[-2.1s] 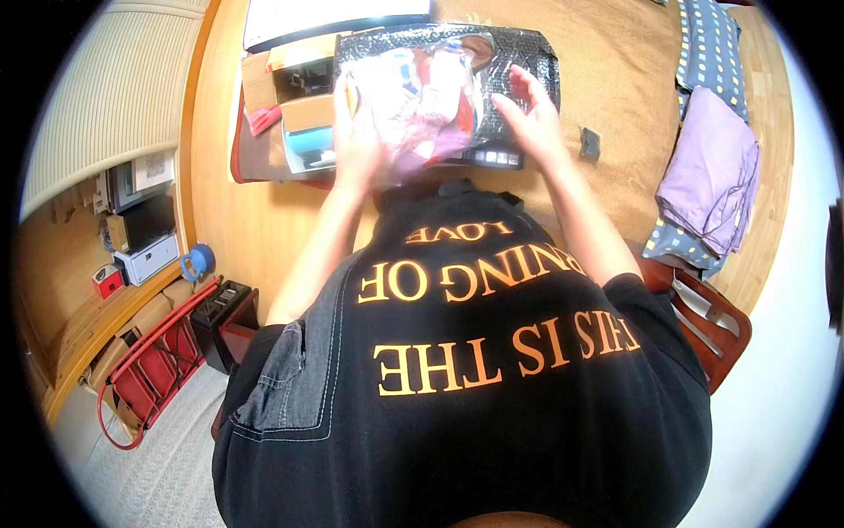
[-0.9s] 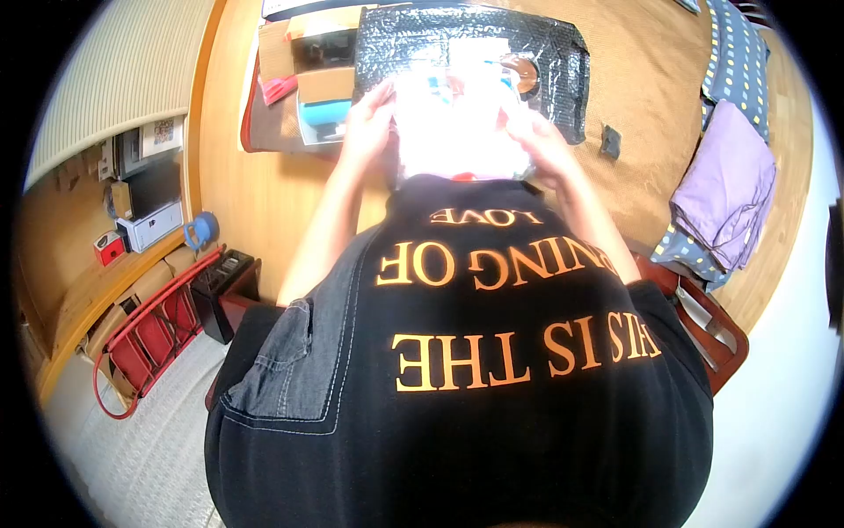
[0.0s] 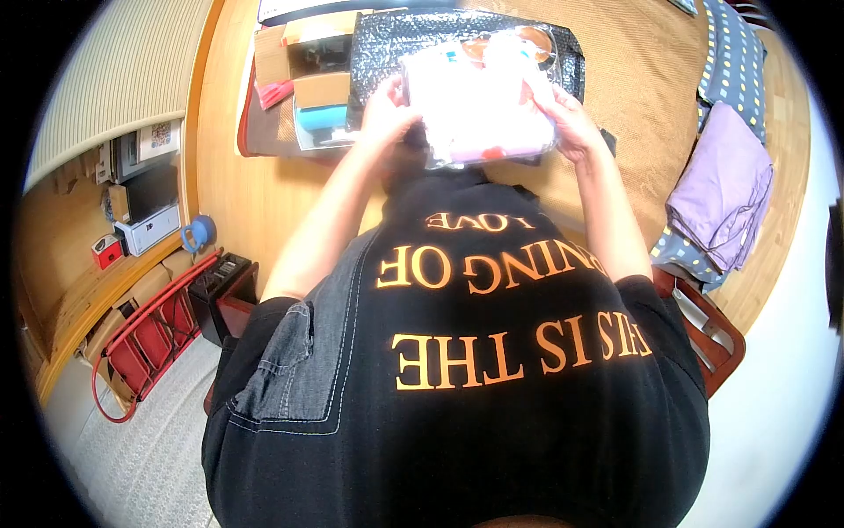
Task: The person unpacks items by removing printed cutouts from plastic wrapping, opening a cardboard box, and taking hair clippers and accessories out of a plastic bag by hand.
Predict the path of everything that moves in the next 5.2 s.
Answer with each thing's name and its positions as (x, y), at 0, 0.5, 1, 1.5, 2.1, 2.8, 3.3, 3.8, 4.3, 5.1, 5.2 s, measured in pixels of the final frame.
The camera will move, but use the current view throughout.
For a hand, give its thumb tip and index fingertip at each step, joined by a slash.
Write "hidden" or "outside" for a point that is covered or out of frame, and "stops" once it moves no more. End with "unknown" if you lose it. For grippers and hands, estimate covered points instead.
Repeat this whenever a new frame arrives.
clear plastic bag of printed cutouts: (477, 100) (494, 94) (490, 94) (491, 88) (489, 86) (471, 90) (472, 89) (475, 90) (475, 91) (466, 86) (466, 85)
left hand: (424, 107)/(410, 81) (429, 115)/(438, 98) (436, 98)/(444, 98) (438, 86)/(452, 97) (457, 93)/(451, 70) (438, 94)/(438, 83) (427, 95)/(416, 85) (434, 89)/(421, 78) (426, 86)/(419, 84) (371, 96)/(375, 90) (367, 94)/(372, 88)
right hand: (535, 93)/(525, 84) (552, 88)/(537, 79) (517, 85)/(523, 67) (465, 89)/(474, 82) (469, 80)/(474, 84) (480, 110)/(478, 88) (498, 109)/(498, 84) (505, 109)/(499, 85) (503, 116)/(499, 89) (498, 116)/(501, 85) (496, 116)/(500, 85)

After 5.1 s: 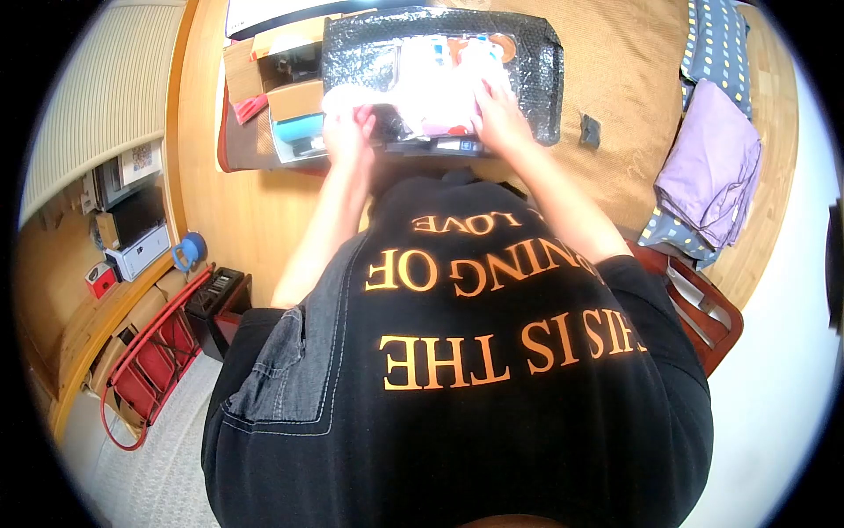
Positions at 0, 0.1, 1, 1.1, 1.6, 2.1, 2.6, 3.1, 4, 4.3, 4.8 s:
clear plastic bag of printed cutouts: (443, 84) (443, 84) (456, 67) (459, 69) (464, 80) (474, 74) (475, 68) (484, 67) stops
pink cartoon bear cutout: (353, 98) (350, 97) (381, 71) (381, 75) (413, 51) (399, 38) outside (436, 23) (423, 117) (420, 106) (414, 95)
left hand: (345, 105)/(349, 99) (341, 104)/(346, 97) (399, 85)/(374, 65) (409, 97)/(386, 77) (415, 101)/(396, 76) (418, 106)/(408, 83) (430, 62)/(341, 24) (383, 32)/(400, 21) (391, 76)/(399, 70) (358, 60)/(370, 56) (329, 76)/(349, 70)
right hand: (477, 115)/(478, 83) (475, 115)/(477, 83) (388, 72)/(388, 70) (387, 73)/(385, 72) (411, 21)/(412, 25) outside outside unknown

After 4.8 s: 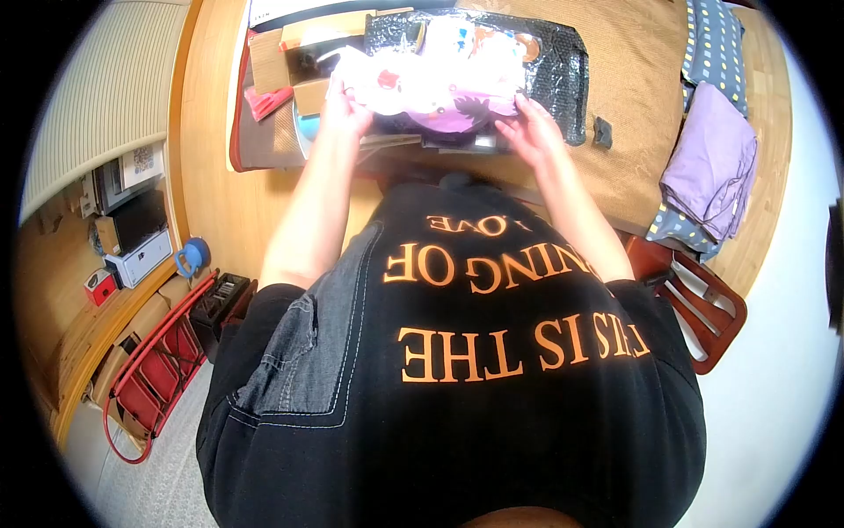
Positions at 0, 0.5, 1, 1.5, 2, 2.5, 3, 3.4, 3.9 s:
pink cartoon bear cutout: (419, 90) (408, 89) (429, 91) (426, 101) (424, 111) (446, 109) (465, 117) (477, 135) (498, 140)
left hand: (336, 71)/(354, 67) (327, 78)/(336, 78) (315, 93)/(295, 88) (371, 81)/(365, 86) (355, 94)/(356, 100) (368, 107)/(369, 103) (399, 134)/(399, 125) (431, 162)/(435, 158) (428, 170)/(428, 161)
right hand: (519, 94)/(511, 93) (525, 95)/(519, 96) (527, 85)/(522, 92) (489, 103)/(491, 88) (503, 99)/(497, 99) (518, 98)/(520, 97) (563, 90)/(555, 85) (490, 167)/(484, 166) (487, 168)/(479, 169)

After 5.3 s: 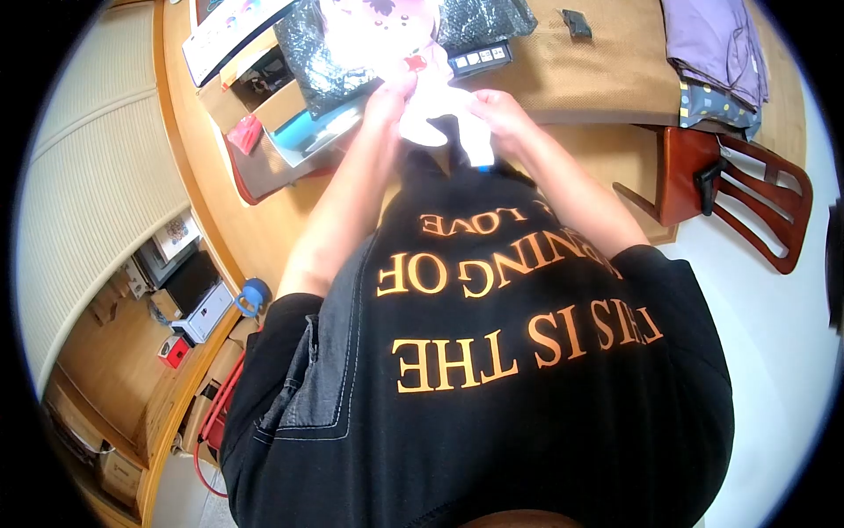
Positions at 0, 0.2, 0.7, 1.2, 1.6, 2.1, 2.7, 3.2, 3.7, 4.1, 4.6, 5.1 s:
pink cartoon bear cutout: (414, 63) (405, 61) (398, 58) (385, 55) (385, 57) (375, 53) (375, 68) (380, 77) (361, 82) (365, 89) (362, 64) (349, 42)
left hand: (411, 73)/(418, 72) (402, 67)/(412, 68) (393, 63)/(403, 64) (381, 61)/(394, 60) (362, 53)/(375, 51) (355, 43)/(354, 37) (308, 32)/(317, 31) (299, 34)/(314, 30) (332, 45)/(342, 40) (312, 78)/(349, 74) (356, 110)/(367, 109) (341, 106)/(351, 102)
right hand: (459, 103)/(457, 108) (462, 91)/(457, 98) (478, 128)/(474, 135) (468, 130)/(468, 137) (471, 135)/(471, 141) (463, 129)/(467, 135) (471, 139)/(473, 143) (479, 143)/(483, 147) (421, 63)/(432, 44) (371, 46)/(370, 43) outside outside

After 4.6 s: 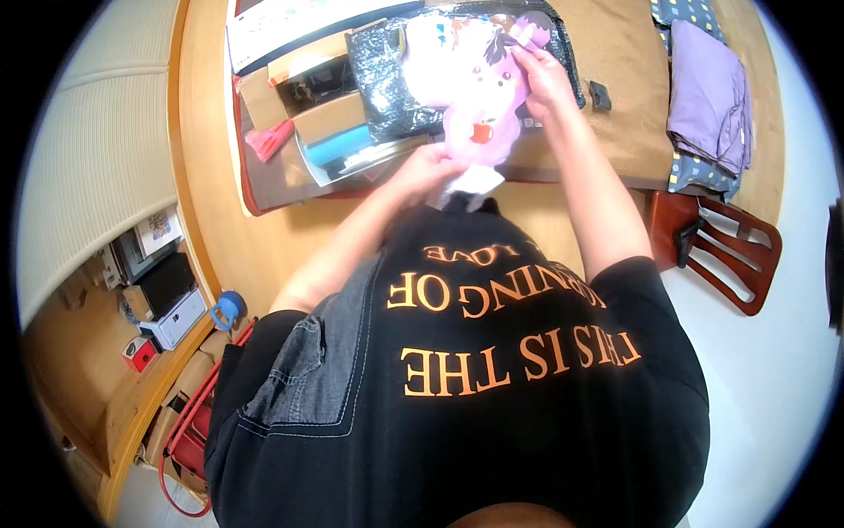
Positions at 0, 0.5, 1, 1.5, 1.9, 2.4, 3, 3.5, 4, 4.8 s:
pink cartoon bear cutout: (483, 121) (473, 96) (474, 59) (480, 52) (482, 56) (483, 61) (490, 47) (487, 44) (491, 52) (491, 55)
left hand: (471, 163)/(472, 163) (443, 152)/(444, 150) (476, 99)/(479, 97) (481, 82)/(475, 76) (477, 83)/(471, 79) (476, 92)/(471, 90) (508, 100)/(505, 99) (527, 120)/(524, 126) (522, 106)/(520, 110) (520, 106)/(520, 112)
right hand: (511, 49)/(507, 46) (518, 9)/(508, 8) (511, 27)/(497, 39) (522, 103)/(517, 108) (525, 104)/(522, 110) (527, 111)/(525, 117) (529, 103)/(526, 109) (528, 96)/(522, 102) (548, 117)/(536, 120) (539, 120)/(536, 128)

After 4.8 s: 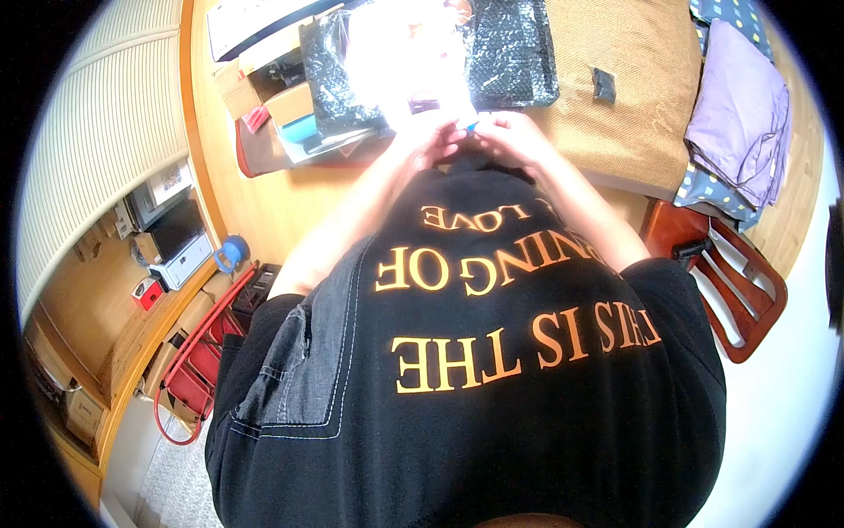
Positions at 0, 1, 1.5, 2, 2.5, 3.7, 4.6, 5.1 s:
clear plastic bag of printed cutouts: (388, 55) (388, 55) (388, 55) (388, 55) (388, 55) (388, 55) (396, 52) (430, 56)
pink cartoon bear cutout: (427, 53) (441, 40) (490, 44) (476, 80) (432, 102) (465, 142) (585, 37) (585, 37)
left hand: (457, 111)/(459, 116) (465, 149)/(459, 153) (370, 83)/(352, 76) (452, 83)/(460, 83) (414, 104)/(420, 97) (431, 123)/(432, 98) (357, 62)/(319, 60) (384, 69)/(378, 66)
right hand: (478, 128)/(476, 136) (458, 73)/(452, 74) (508, 76)/(505, 74) (490, 119)/(487, 107) (451, 130)/(468, 76) (495, 138)/(495, 124) (534, 36)/(531, 33) (470, 61)/(472, 48)

